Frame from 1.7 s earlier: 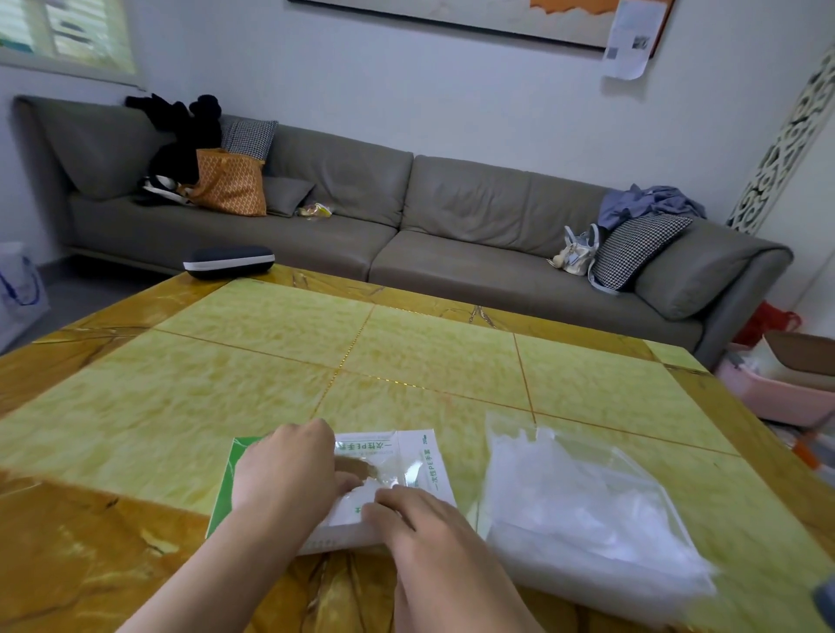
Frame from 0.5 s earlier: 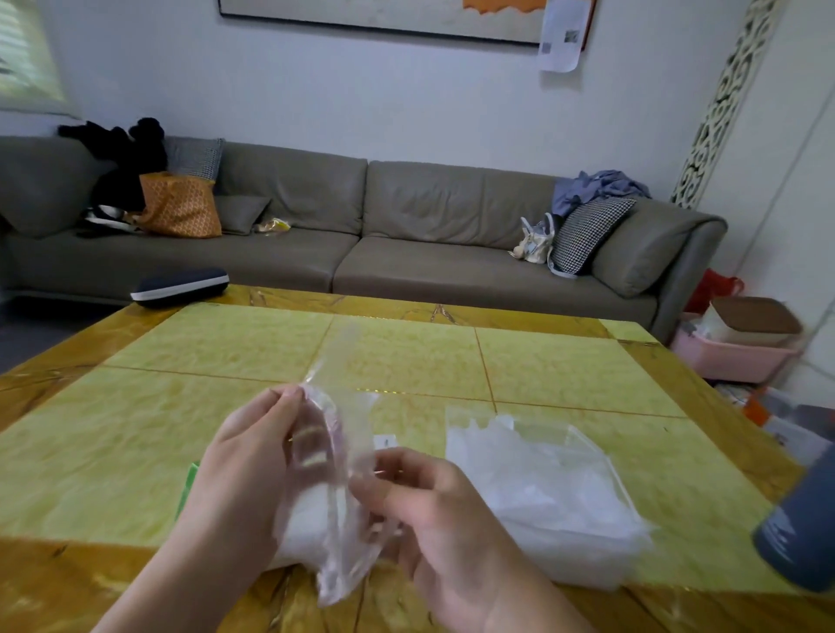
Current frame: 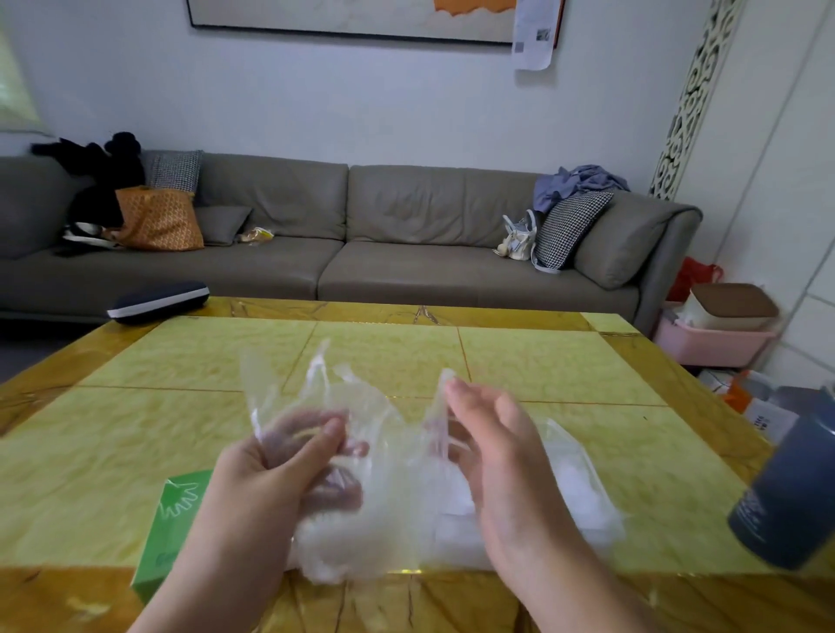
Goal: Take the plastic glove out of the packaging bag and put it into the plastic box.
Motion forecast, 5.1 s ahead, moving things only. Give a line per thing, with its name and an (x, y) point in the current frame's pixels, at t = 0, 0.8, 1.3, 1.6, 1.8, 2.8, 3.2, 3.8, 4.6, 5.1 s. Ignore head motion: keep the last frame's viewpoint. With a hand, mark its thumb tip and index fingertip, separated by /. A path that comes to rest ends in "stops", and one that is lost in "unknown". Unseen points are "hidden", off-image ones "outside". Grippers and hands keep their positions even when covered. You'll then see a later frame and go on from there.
clear plastic glove: (365, 476) (515, 430) (540, 493) (515, 486) (521, 486) hidden hidden hidden hidden hidden
clear plastic glove: hidden hidden hidden hidden hidden hidden hidden (282, 480) (226, 416) (322, 471)
left hand: (342, 436)/(355, 430) (510, 440)/(531, 409) (522, 519)/(508, 480) (529, 514)/(513, 472) (519, 481)/(523, 450) (467, 490)/(488, 468) (287, 463)/(283, 484) (250, 476)/(246, 501) (173, 368)/(188, 369) (264, 387)/(264, 390)
right hand: (436, 385)/(439, 394) (561, 430)/(567, 447) (594, 462)/(593, 429) (529, 497)/(518, 460) (538, 506)/(515, 456) (545, 493)/(532, 480) (442, 472)/(407, 448) (330, 580)/(292, 545) (330, 562)/(290, 512) (304, 462)/(289, 478)

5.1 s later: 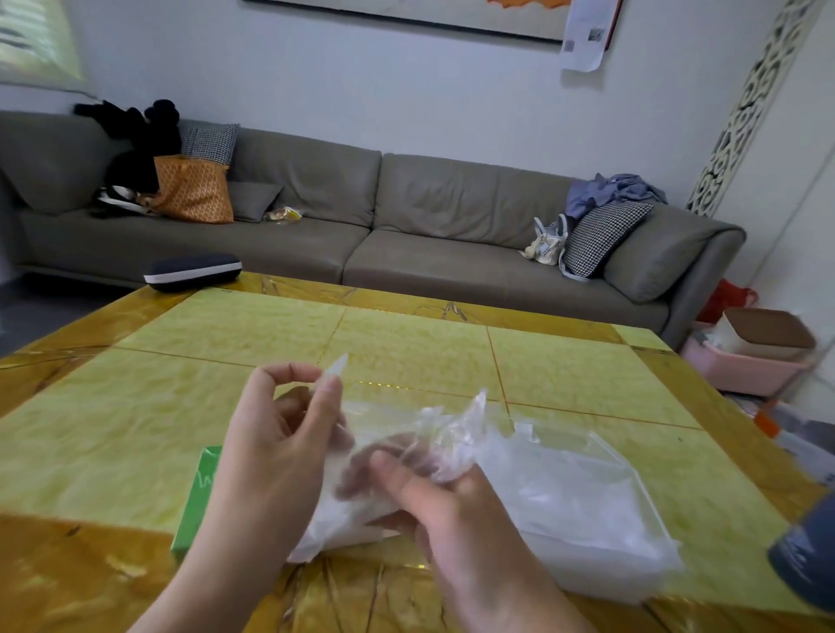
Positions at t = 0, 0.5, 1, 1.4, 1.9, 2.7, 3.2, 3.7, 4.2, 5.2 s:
clear plastic glove: (385, 463) (459, 477) (538, 432) (573, 478) (565, 495) (554, 518) hidden hidden hidden hidden
clear plastic glove: hidden hidden hidden hidden hidden hidden hidden hidden (316, 472) (360, 434)
left hand: (332, 372)/(328, 374) (437, 472)/(435, 453) (481, 451)/(470, 446) (579, 500)/(561, 454) (580, 534)/(554, 487) (537, 524)/(511, 486) (512, 474)/(541, 450) (330, 486)/(310, 515) (303, 456)/(303, 447) (320, 389)/(338, 386)
right hand: (368, 453)/(351, 466) (491, 412)/(478, 423) (631, 425)/(637, 431) (613, 453)/(628, 448) (603, 503)/(582, 495) (579, 544)/(562, 506) (620, 499)/(587, 473) (383, 584)/(357, 490) (383, 563)/(347, 484) (399, 555)/(350, 504)

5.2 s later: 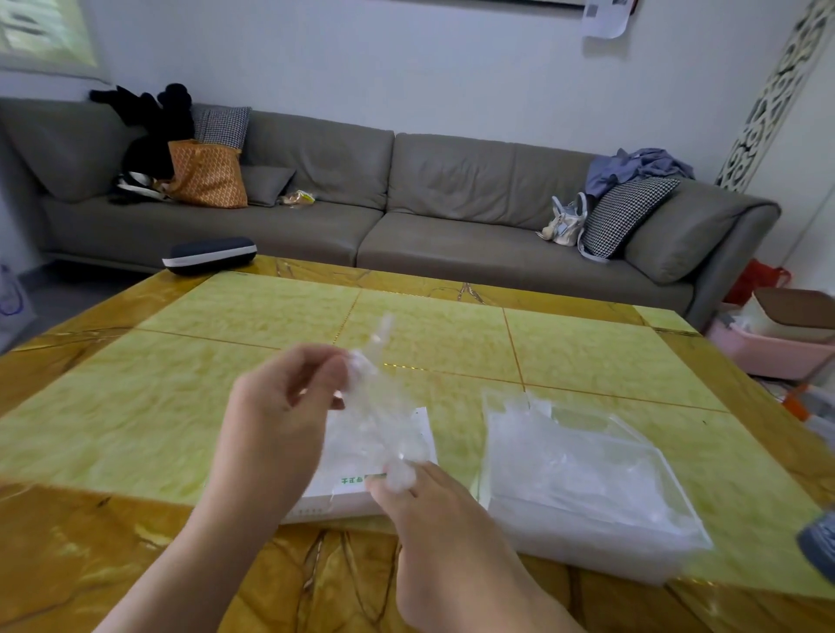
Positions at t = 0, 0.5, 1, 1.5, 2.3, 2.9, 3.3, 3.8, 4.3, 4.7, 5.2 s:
clear plastic glove: (376, 411) (403, 414) (432, 417) (575, 411) (606, 482) (575, 486) (573, 493) hidden hidden hidden hidden
clear plastic glove: hidden hidden (368, 473) (368, 473) (368, 473) (368, 473) (368, 473) (303, 488) (365, 399) (391, 423) (484, 449)
right hand: (416, 530)/(367, 480) (405, 500)/(373, 460) (499, 393)/(503, 431) (679, 399)/(695, 451) (676, 467)/(675, 435) (608, 506)/(580, 469) (605, 514)/(577, 480) (619, 469)/(600, 469) (560, 424)/(543, 407) (459, 418)/(448, 408) (513, 429)/(498, 441)

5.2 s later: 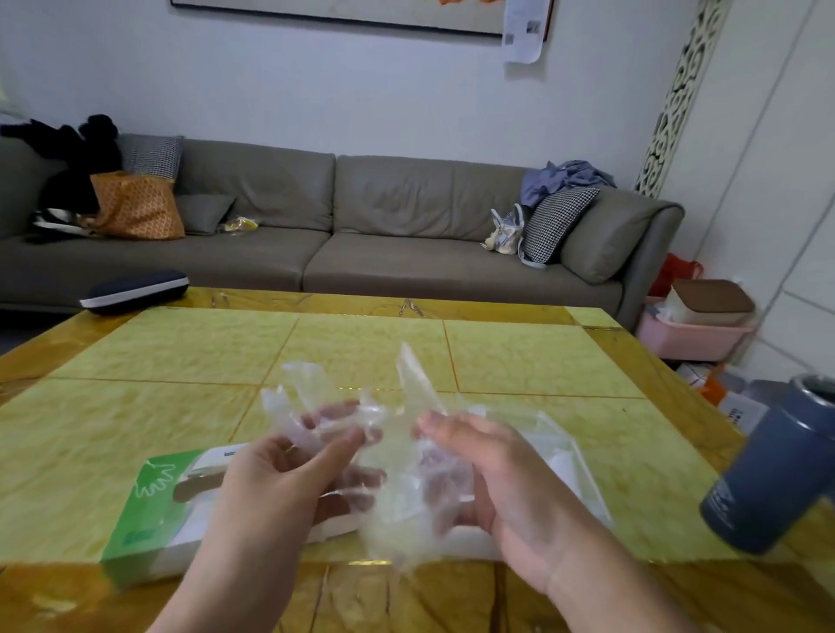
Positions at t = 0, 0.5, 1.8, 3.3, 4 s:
clear plastic glove: (385, 463) (482, 431) (498, 481) (503, 482) (503, 494)
left hand: (362, 441)/(363, 423) (388, 428)/(381, 406) (480, 464)/(465, 442) (504, 479)/(481, 466) (466, 467)/(474, 485)
right hand: (404, 441)/(401, 454) (555, 417)/(561, 433) (523, 482)/(508, 460) (513, 490)/(494, 468) (521, 497)/(503, 466)

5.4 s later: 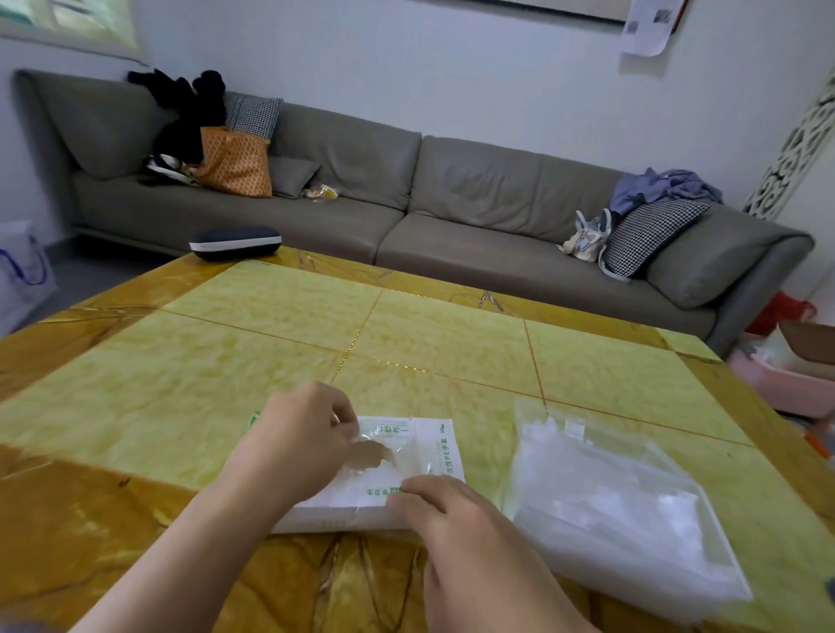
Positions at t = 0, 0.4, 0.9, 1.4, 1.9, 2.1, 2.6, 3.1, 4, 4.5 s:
clear plastic glove: (363, 444) (341, 424) (344, 387) (467, 443) (542, 437) (611, 454) (636, 509) (644, 510) (664, 584) (616, 544)
left hand: (354, 420)/(355, 434) (328, 320)/(341, 325) (337, 359)/(349, 371) (410, 396)/(439, 418) (484, 422)/(497, 415) (548, 451)/(560, 452) (643, 504)/(617, 467) (625, 533)/(610, 480) (642, 532)/(649, 520) (584, 532)/(578, 529)
right hand: (425, 544)/(377, 484) (427, 549)/(380, 496) (435, 548)/(384, 503) (517, 443)/(511, 465) (584, 440)/(569, 462) (693, 436)/(686, 452) (695, 469)/(717, 493) (704, 489)/(700, 458) (642, 575)/(647, 568) (630, 584)/(613, 524)

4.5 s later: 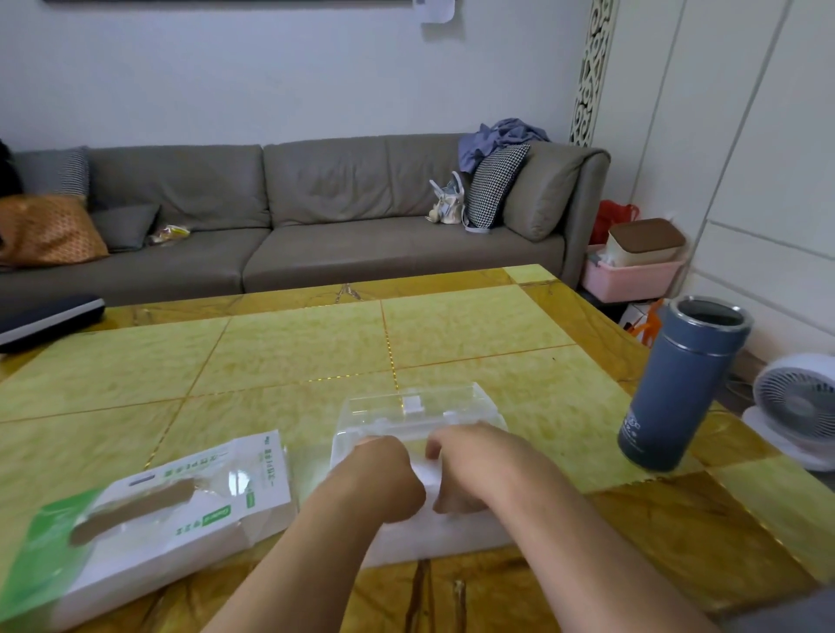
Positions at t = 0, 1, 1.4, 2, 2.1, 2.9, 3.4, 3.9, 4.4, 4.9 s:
clear plastic glove: hidden hidden hidden hidden hidden hidden (158, 500) (96, 454) (130, 436) (305, 404)
left hand: (391, 483)/(393, 481) (394, 482)/(378, 470) (382, 482)/(400, 444) (389, 480)/(393, 477) (386, 484)/(391, 479) (182, 465)/(191, 464) (123, 495)/(146, 486) (53, 441)/(71, 461) (122, 432)/(160, 427) (197, 431)/(221, 431)
right hand: (441, 509)/(434, 462) (447, 502)/(431, 461) (454, 493)/(433, 458) (454, 497)/(428, 463) (447, 495)/(425, 460) (380, 430)/(348, 406) (226, 583)/(184, 546) (209, 566)/(160, 527) (187, 445)/(203, 475) (416, 349)/(415, 355)

